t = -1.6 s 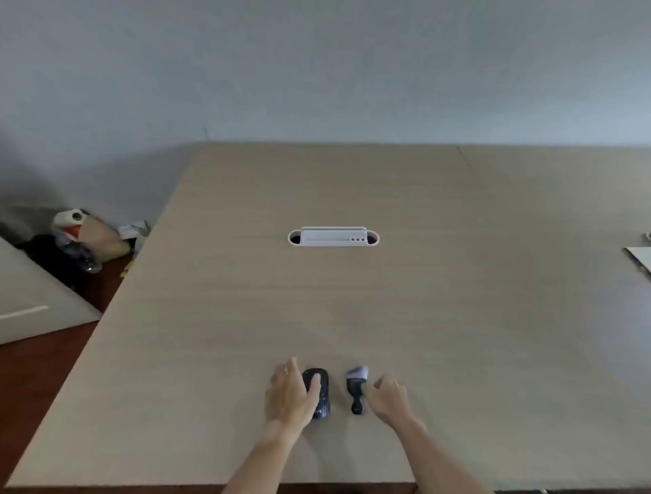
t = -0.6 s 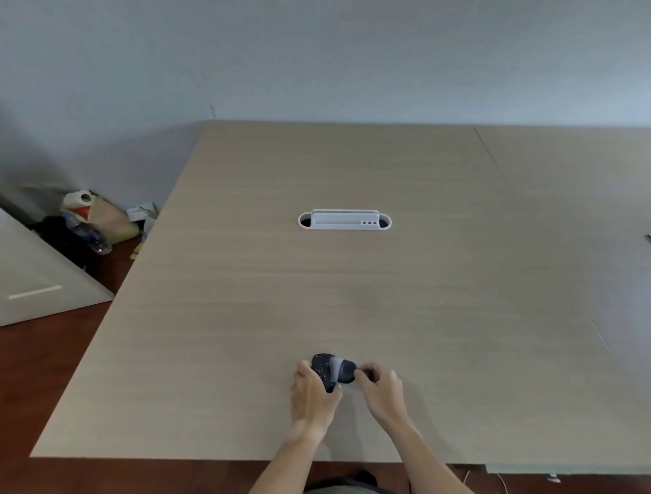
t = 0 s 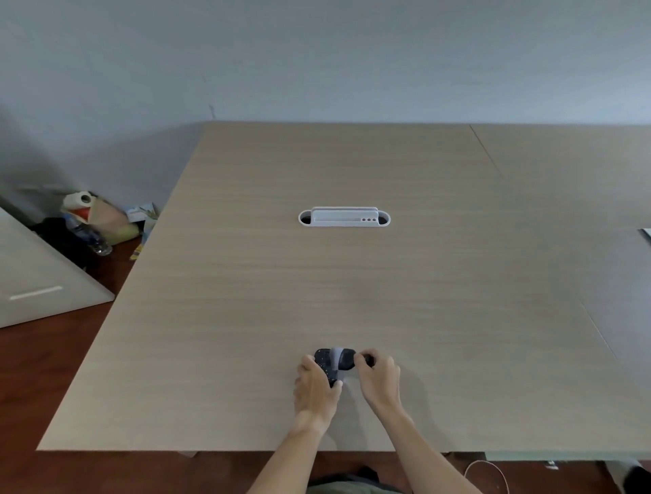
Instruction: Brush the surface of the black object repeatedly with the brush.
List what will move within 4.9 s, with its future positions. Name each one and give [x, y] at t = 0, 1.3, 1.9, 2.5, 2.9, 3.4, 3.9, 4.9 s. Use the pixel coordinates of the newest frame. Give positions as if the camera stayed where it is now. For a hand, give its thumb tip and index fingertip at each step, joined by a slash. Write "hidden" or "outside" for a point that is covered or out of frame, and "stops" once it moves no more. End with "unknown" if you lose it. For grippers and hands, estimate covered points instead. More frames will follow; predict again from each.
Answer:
left hand: [341, 380]/[316, 365] [337, 384]/[311, 364] [337, 388]/[311, 360] [337, 389]/[314, 364] [336, 390]/[317, 361] [332, 390]/[319, 359] stops
right hand: [361, 359]/[355, 369] [364, 355]/[359, 357] [364, 355]/[359, 359] [365, 356]/[361, 360] [365, 347]/[362, 351] [357, 348]/[355, 354] [356, 347]/[354, 354] [365, 353]/[360, 359]

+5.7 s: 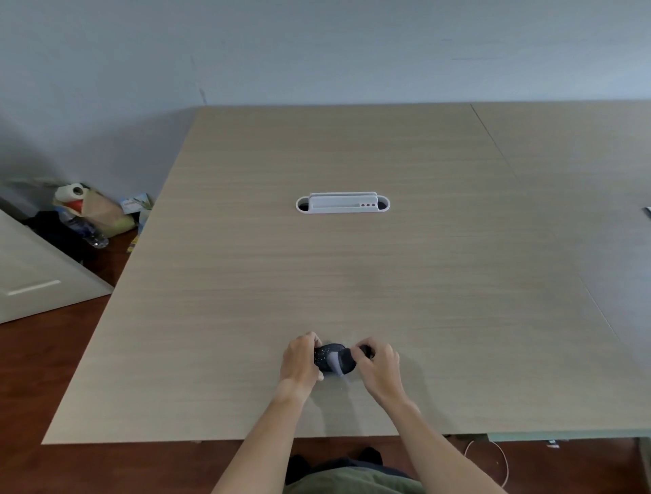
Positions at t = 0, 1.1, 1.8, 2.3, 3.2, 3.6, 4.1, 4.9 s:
small black brush with pale bristles: [348, 360] [356, 348] [339, 360] [346, 352] [350, 350] [338, 355] [342, 347] [342, 350]
left hand: [320, 381]/[320, 353] [318, 385]/[319, 354] [312, 381]/[321, 352] [309, 380]/[322, 351] [341, 384]/[311, 346] [337, 385]/[314, 341] [333, 388]/[317, 341] [329, 389]/[324, 330]

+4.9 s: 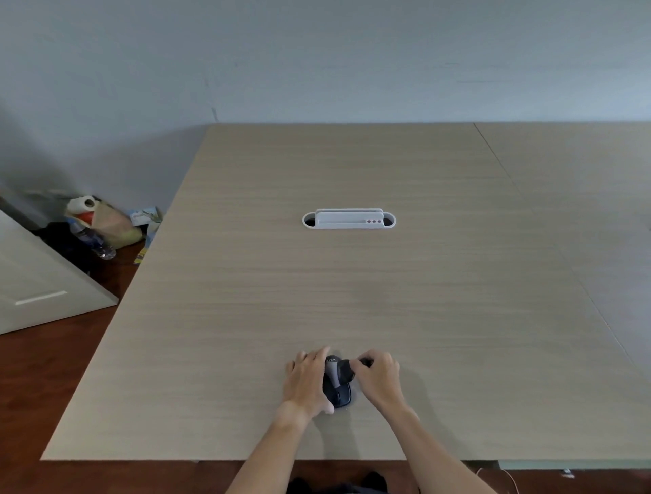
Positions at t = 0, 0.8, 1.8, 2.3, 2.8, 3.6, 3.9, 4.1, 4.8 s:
small black brush with pale bristles: [348, 369] [357, 363] [352, 362] [354, 361] [368, 367] [361, 373] [359, 369] [353, 360] [355, 364]
left hand: [333, 409]/[329, 347] [332, 407]/[332, 356] [330, 406]/[326, 334] [345, 406]/[331, 336] [344, 405]/[331, 339] [342, 402]/[329, 347] [339, 402]/[334, 353] [335, 405]/[332, 357] [341, 394]/[319, 367]
right hand: [358, 363]/[358, 373] [367, 359]/[363, 364] [358, 358]/[361, 377] [363, 354]/[364, 370] [375, 362]/[374, 370] [370, 370]/[367, 374] [367, 363]/[364, 369] [363, 357]/[360, 362] [367, 365]/[363, 367]

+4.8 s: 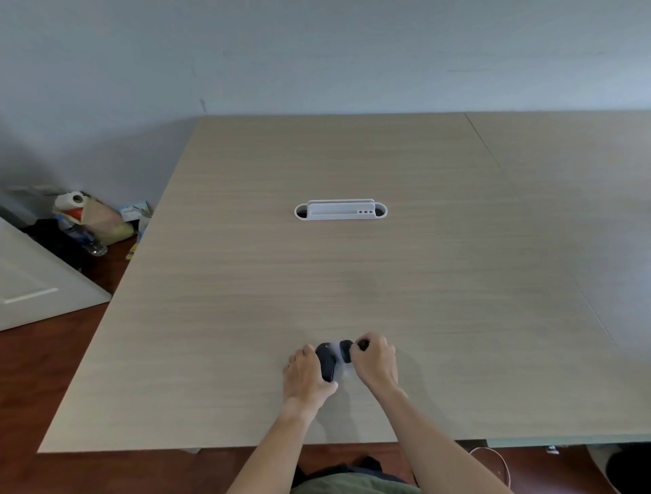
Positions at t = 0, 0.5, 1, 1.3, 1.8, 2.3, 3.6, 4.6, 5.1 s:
small black brush with pale bristles: [348, 350] [338, 351] [334, 340] [340, 341] [359, 348] [361, 352] [345, 354] [348, 359] [351, 364]
left hand: [334, 381]/[312, 355] [334, 385]/[311, 358] [336, 394]/[318, 359] [334, 397]/[313, 363] [325, 395]/[315, 358] [325, 396]/[315, 361] [353, 385]/[308, 360] [341, 383]/[320, 359] [334, 389]/[320, 359]
right hand: [359, 351]/[355, 353] [350, 345]/[349, 352] [341, 335]/[352, 345] [352, 337]/[357, 345] [363, 345]/[365, 352] [367, 355]/[366, 356] [355, 351]/[361, 362] [360, 353]/[370, 367] [360, 354]/[368, 367]

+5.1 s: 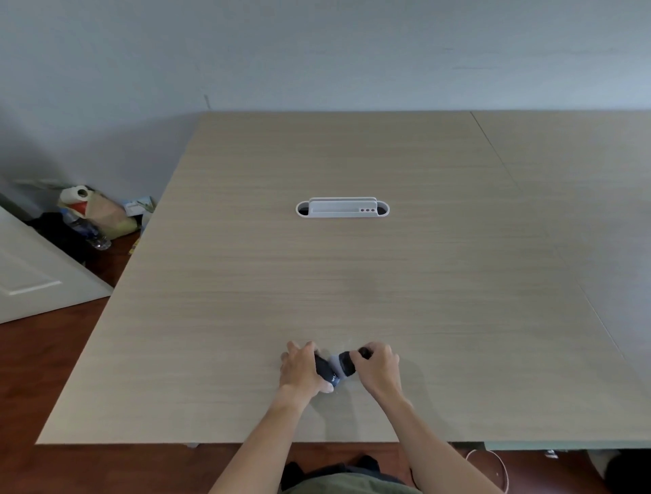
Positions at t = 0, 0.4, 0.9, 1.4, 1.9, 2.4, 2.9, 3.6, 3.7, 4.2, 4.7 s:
small black brush with pale bristles: [349, 363] [348, 359] [349, 352] [348, 357] [343, 351] [349, 349] [330, 361] [330, 357] [340, 343] [333, 357] [341, 354]
left hand: [332, 388]/[318, 357] [331, 390]/[321, 354] [337, 393]/[309, 346] [332, 397]/[308, 340] [329, 402]/[309, 337] [330, 400]/[308, 340] [335, 394]/[306, 339] [332, 403]/[310, 333] [333, 403]/[310, 334] [332, 402]/[314, 335] [332, 403]/[319, 338]
right hand: [358, 353]/[366, 366] [357, 354]/[357, 362] [356, 348]/[355, 355] [355, 354]/[356, 360] [350, 348]/[349, 354] [354, 345]/[354, 352] [338, 352]/[340, 359] [339, 348]/[341, 355] [344, 339]/[346, 346] [342, 346]/[347, 355] [350, 345]/[352, 355]

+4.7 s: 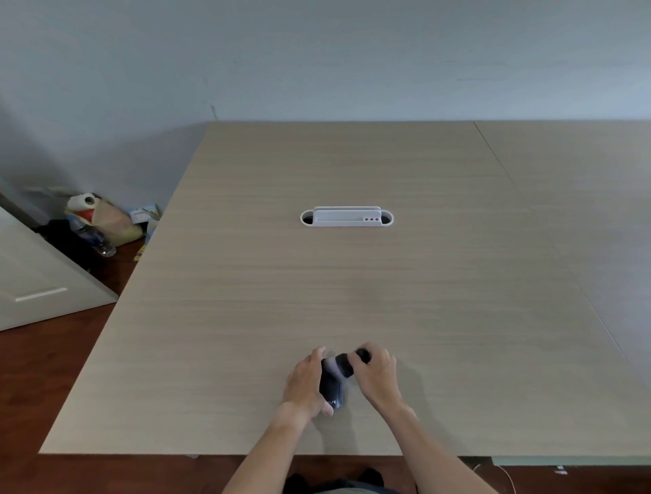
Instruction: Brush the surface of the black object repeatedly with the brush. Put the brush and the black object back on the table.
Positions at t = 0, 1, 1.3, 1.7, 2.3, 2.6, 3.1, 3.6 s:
small black brush with pale bristles: [346, 365] [351, 373] [344, 368] [350, 344] [341, 372] [367, 361] [381, 369] [376, 378]
right hand: [355, 355]/[357, 366] [358, 365]/[359, 371] [348, 361]/[349, 366] [353, 343]/[353, 349] [347, 365]/[355, 379] [373, 357]/[372, 361] [384, 392]/[377, 375] [385, 409]/[382, 404]

